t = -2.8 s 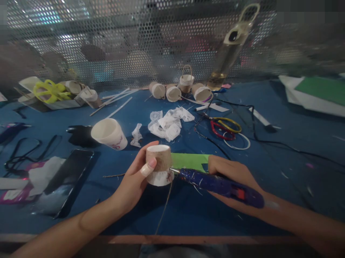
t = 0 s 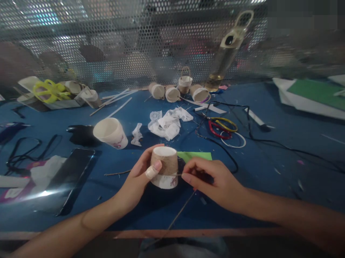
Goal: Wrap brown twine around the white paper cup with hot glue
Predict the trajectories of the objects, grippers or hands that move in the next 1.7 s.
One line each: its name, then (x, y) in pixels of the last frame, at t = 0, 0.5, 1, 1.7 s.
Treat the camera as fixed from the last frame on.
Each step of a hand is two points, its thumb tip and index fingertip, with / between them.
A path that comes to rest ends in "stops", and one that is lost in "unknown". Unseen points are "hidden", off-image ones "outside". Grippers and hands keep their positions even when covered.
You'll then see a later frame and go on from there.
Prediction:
twine-wrapped white paper cup: (164, 167) (167, 171) (168, 174) (167, 174)
left hand: (160, 159)/(163, 147) (162, 161)/(167, 150) (162, 162)/(169, 151) (161, 166)/(170, 152)
right hand: (182, 175)/(187, 181) (182, 177)/(191, 184) (180, 178)/(191, 185) (179, 180)/(190, 187)

